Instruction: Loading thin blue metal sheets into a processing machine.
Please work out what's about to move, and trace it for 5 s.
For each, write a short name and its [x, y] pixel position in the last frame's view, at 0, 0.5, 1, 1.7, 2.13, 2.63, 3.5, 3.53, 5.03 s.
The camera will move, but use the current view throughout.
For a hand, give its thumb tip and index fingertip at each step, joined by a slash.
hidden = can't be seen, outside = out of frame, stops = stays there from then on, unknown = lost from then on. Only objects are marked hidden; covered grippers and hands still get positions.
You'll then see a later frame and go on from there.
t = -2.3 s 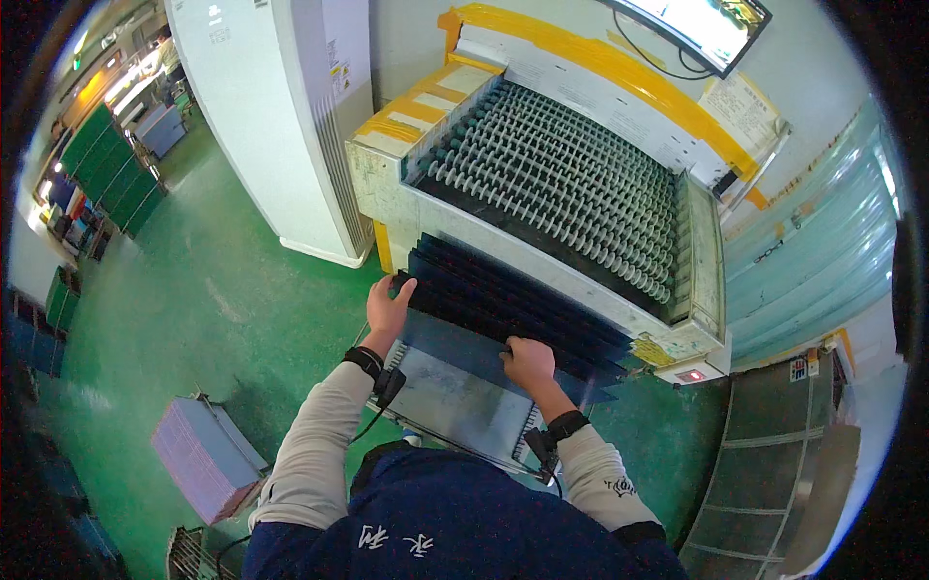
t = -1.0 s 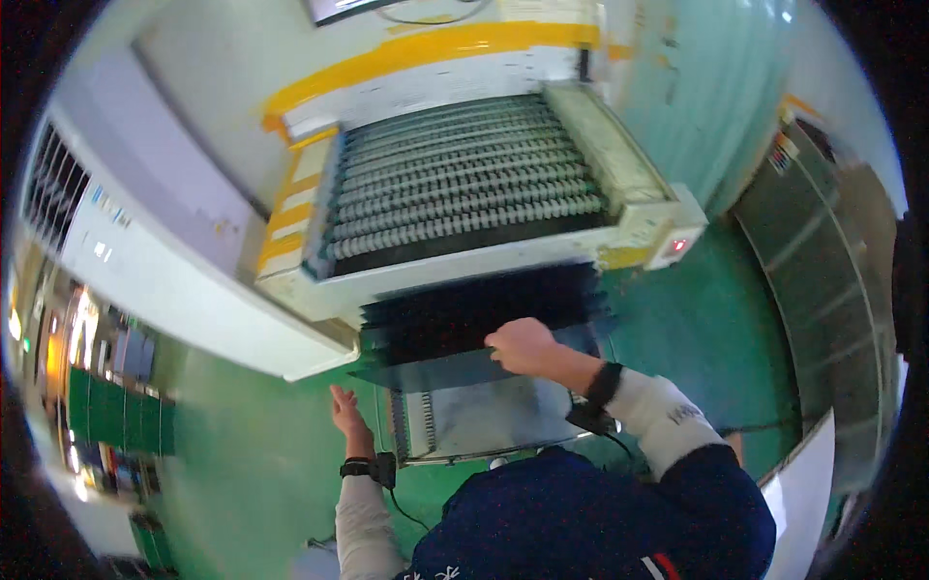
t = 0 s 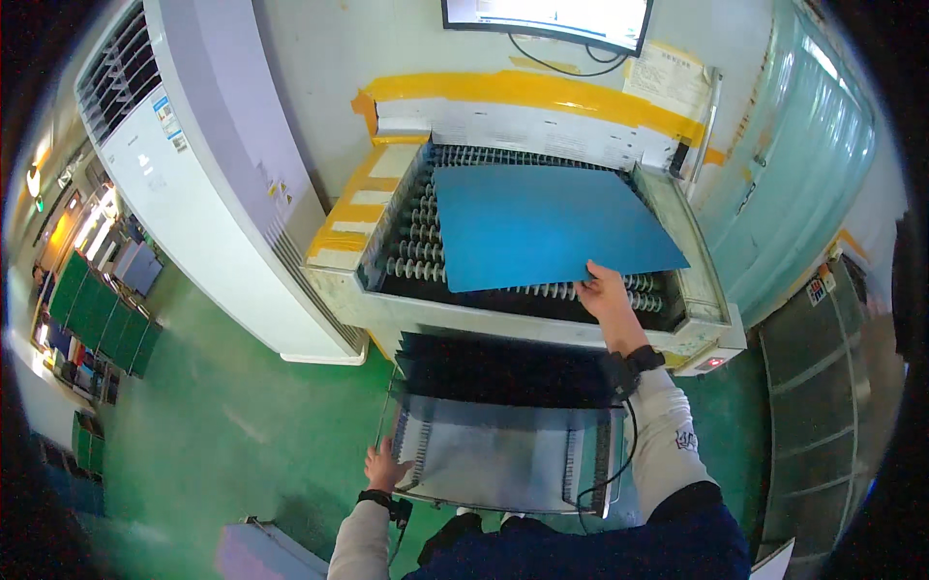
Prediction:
thin blue metal sheet: [549, 225] [538, 194] [507, 184] stops
thin blue metal sheet: [501, 410] [501, 410] [501, 410] [501, 410] [501, 410] [489, 417] [519, 333] [532, 323] [509, 253]
left hand: [413, 467]/[386, 439] [395, 465]/[387, 452] [393, 471]/[389, 460] [399, 459]/[393, 448] [393, 456]/[392, 447] stops
right hand: [591, 261]/[592, 264] [553, 224]/[548, 228] [535, 238]/[543, 225] [527, 236]/[526, 221] [514, 421]/[503, 389] [516, 435]/[510, 416] [616, 345]/[623, 341] [628, 334]/[633, 330] [541, 310]/[541, 296]

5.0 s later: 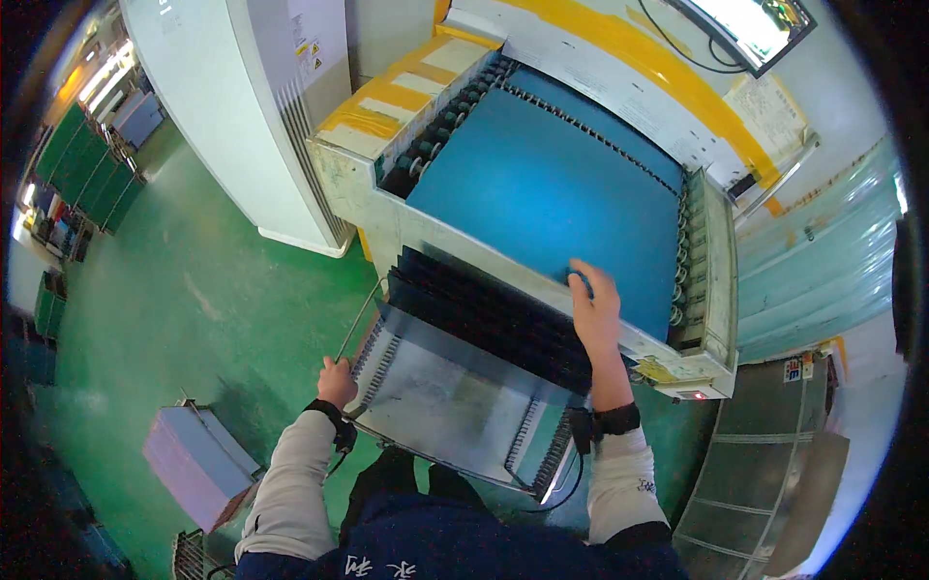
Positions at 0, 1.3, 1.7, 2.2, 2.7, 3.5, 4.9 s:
thin blue metal sheet: [559, 203] [571, 177] stops
thin blue metal sheet: [479, 357] [479, 357] [463, 354] [461, 347] [462, 343] [464, 348] [423, 315]
left hand: [347, 381]/[347, 368] [348, 379]/[348, 366] [348, 379]/[348, 367] [350, 379]/[351, 369] [352, 377]/[352, 368] [369, 349]/[361, 343] outside
right hand: [572, 280]/[576, 264] [515, 374]/[519, 354] [511, 376]/[518, 371] [514, 365]/[525, 359] [515, 363]/[528, 354] [512, 361]/[525, 351] [519, 351]/[532, 331]

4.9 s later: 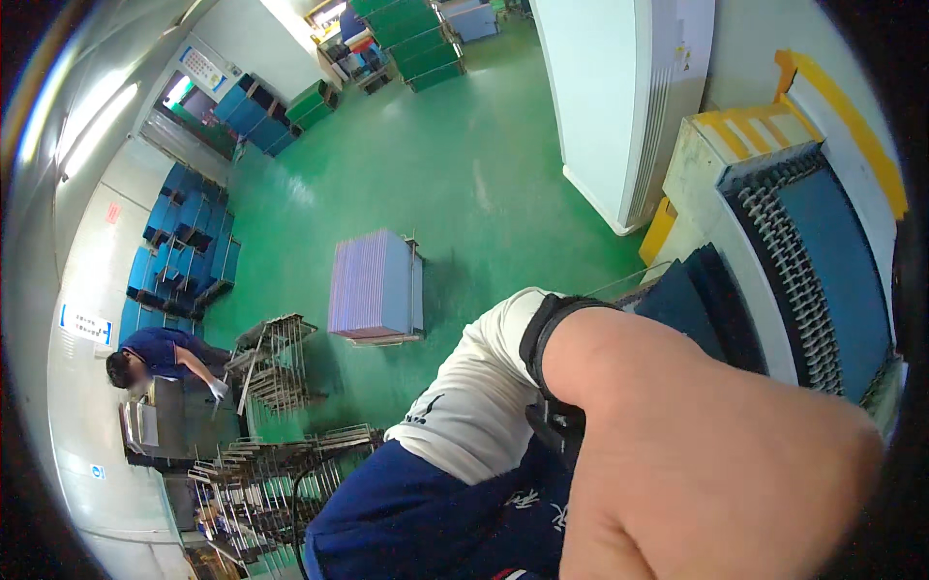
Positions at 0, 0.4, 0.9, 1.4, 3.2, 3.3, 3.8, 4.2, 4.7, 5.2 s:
thin blue metal sheet: [675, 307] [675, 308] [673, 300] [675, 310] [634, 326] [630, 322] [602, 325] [595, 328] [592, 332] [434, 345]
left hand: [761, 514]/[728, 509] [770, 499]/[736, 498] [774, 505]/[743, 501] [746, 528]/[716, 521] [296, 257]/[334, 276] [291, 260]/[327, 279] [208, 306]/[243, 310] [221, 313]/[267, 316] [235, 317]/[279, 308] [216, 323]/[272, 320]
right hand: [719, 387]/[736, 379] [717, 388]/[732, 382] [716, 386]/[731, 378] [715, 386]/[731, 378] [533, 296]/[540, 282] [526, 295]/[533, 282] [470, 293]/[473, 284] [455, 296]/[457, 290] [445, 293]/[448, 291] [358, 270]/[378, 274]

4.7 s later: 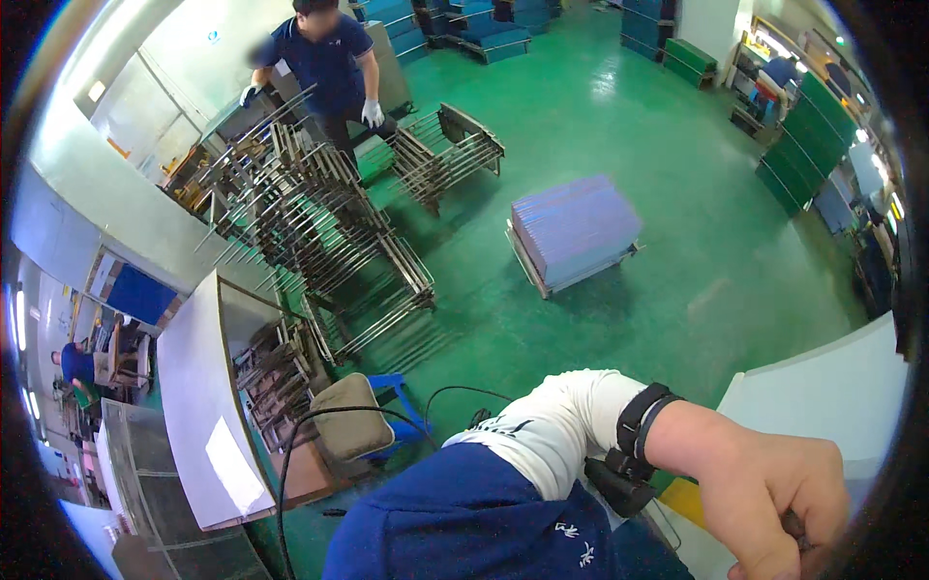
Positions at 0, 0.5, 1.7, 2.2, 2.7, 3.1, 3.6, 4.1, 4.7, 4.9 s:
thin blue metal sheet: [642, 557] [696, 552] hidden outside hidden hidden hidden hidden hidden hidden
right hand: [658, 409]/[660, 412] [749, 490]/[739, 499] outside outside unknown

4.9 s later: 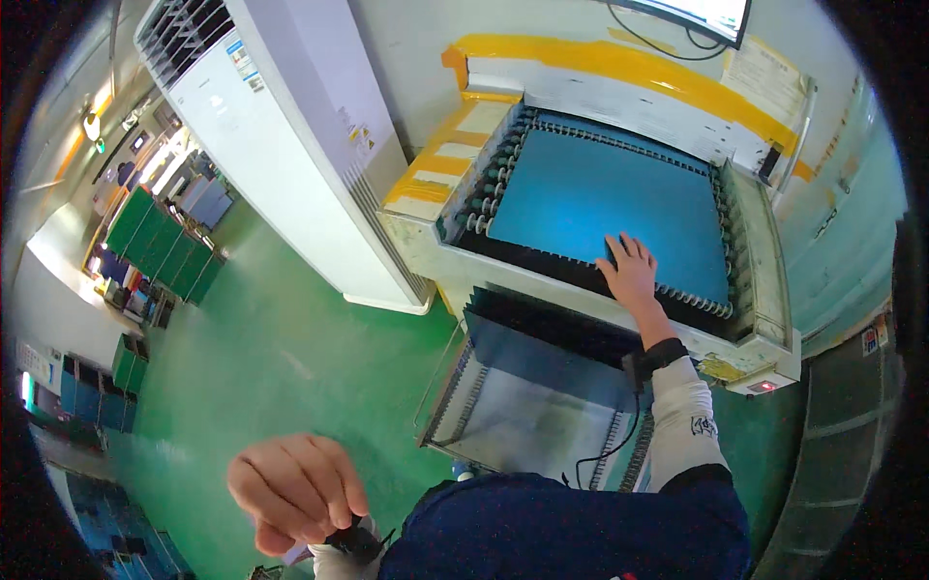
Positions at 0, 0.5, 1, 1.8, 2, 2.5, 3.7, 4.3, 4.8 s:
thin blue metal sheet: [613, 207] [520, 194] stops
left hand: [258, 542]/[305, 529] [247, 519]/[292, 512] [277, 460]/[308, 465] [273, 425]/[293, 438] [269, 424]/[289, 439] [320, 426]/[335, 441] [386, 482]/[386, 486] [399, 468]/[402, 471] [393, 473]/[395, 478]
right hand: [602, 263]/[612, 238] [600, 290]/[605, 273] [576, 382]/[579, 359] [573, 382]/[575, 365] [570, 372]/[576, 366] [573, 369]/[582, 356] [578, 361]/[590, 345] [579, 361]/[592, 351] [573, 362]/[585, 348]

